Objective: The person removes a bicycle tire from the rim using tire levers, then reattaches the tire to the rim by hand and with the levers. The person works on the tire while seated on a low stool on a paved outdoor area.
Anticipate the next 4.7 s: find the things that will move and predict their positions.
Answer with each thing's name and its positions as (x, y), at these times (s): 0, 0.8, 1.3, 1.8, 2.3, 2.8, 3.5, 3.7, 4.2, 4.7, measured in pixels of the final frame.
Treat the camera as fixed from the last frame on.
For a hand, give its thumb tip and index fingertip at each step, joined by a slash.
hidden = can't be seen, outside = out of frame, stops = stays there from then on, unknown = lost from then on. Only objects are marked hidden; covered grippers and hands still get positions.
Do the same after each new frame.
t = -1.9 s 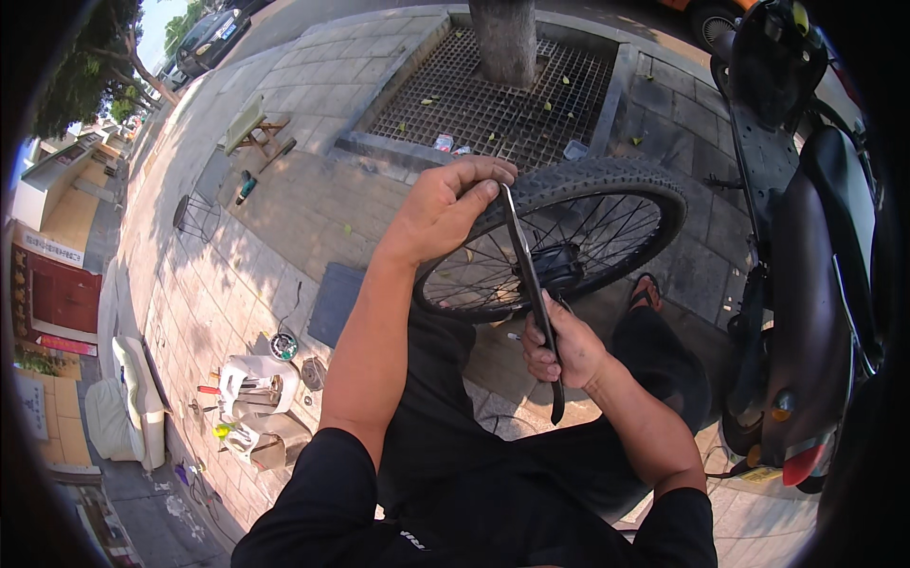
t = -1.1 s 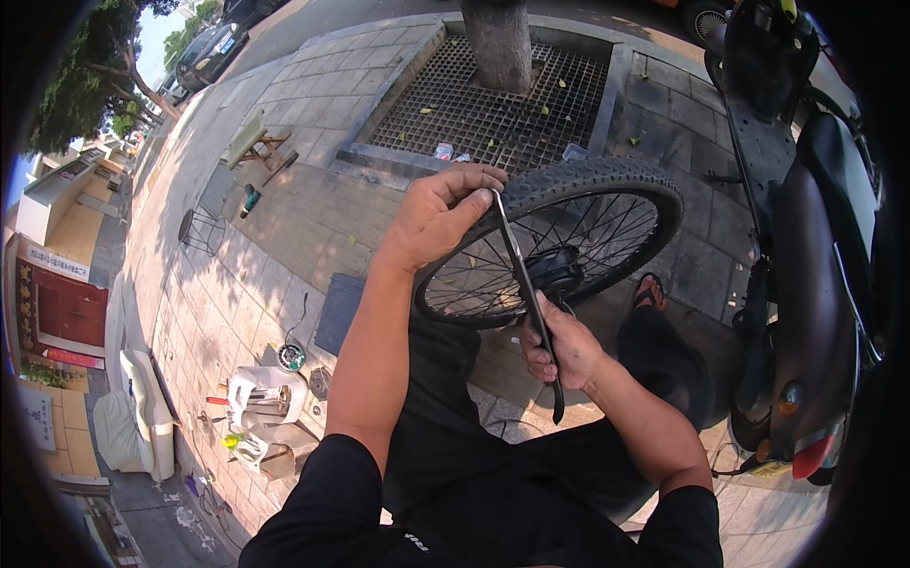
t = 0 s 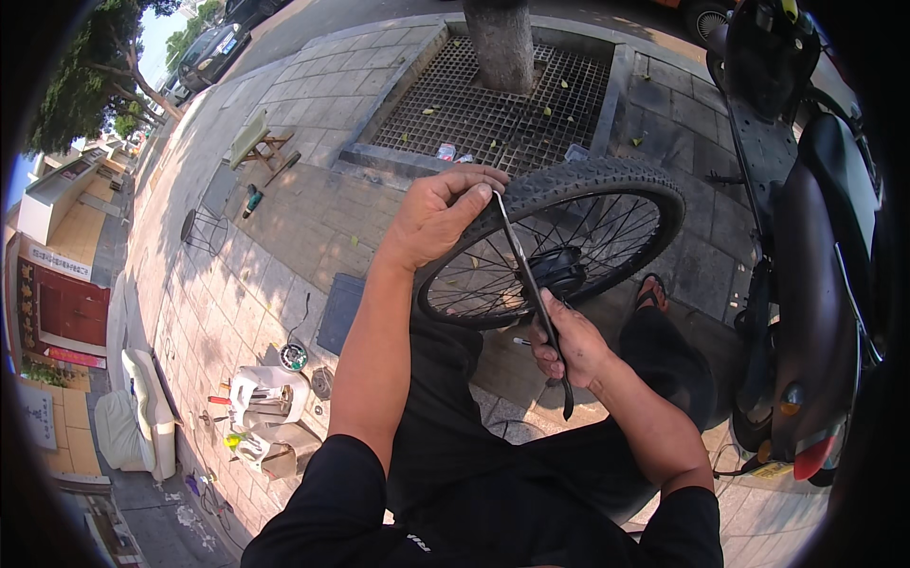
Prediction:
right hand: (548, 289)/(545, 336) (545, 288)/(543, 335) (543, 289)/(539, 328) (543, 288)/(535, 325) (544, 287)/(540, 330) (544, 288)/(539, 333) (543, 300)/(531, 322) (541, 298)/(531, 323) (545, 297)/(536, 326) (560, 294)/(552, 335)

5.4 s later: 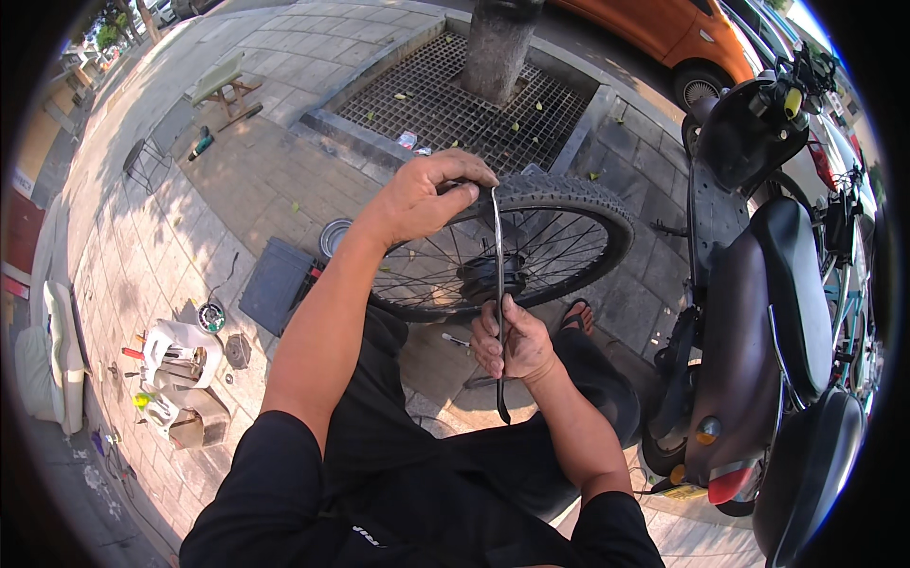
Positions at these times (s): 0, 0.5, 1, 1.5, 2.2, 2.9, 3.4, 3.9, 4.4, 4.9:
metal tire lever: (500, 301) (501, 300) (505, 298) (503, 297) (495, 293) (491, 292) (493, 289) (491, 291) stops
right hand: (513, 293)/(497, 332) (516, 293)/(499, 332) (521, 287)/(498, 322) (519, 285)/(495, 318) (508, 285)/(489, 314) (490, 287)/(486, 311) (483, 285)/(487, 306) (494, 284)/(483, 314) stops

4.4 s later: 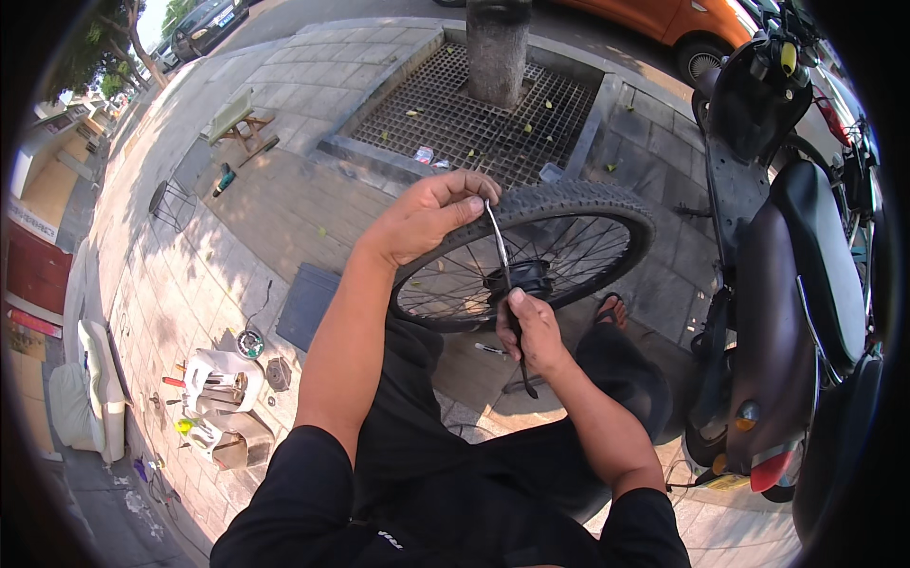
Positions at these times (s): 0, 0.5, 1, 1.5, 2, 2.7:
left hand: (485, 209)/(492, 207) (482, 206)/(491, 204) (483, 204)/(489, 206) (483, 205)/(493, 199) (485, 207)/(496, 200) (494, 203)/(493, 179)
right hand: (515, 289)/(504, 323) (511, 290)/(502, 318) (514, 288)/(500, 322) (522, 284)/(495, 314) (528, 280)/(487, 313) (513, 292)/(513, 317)

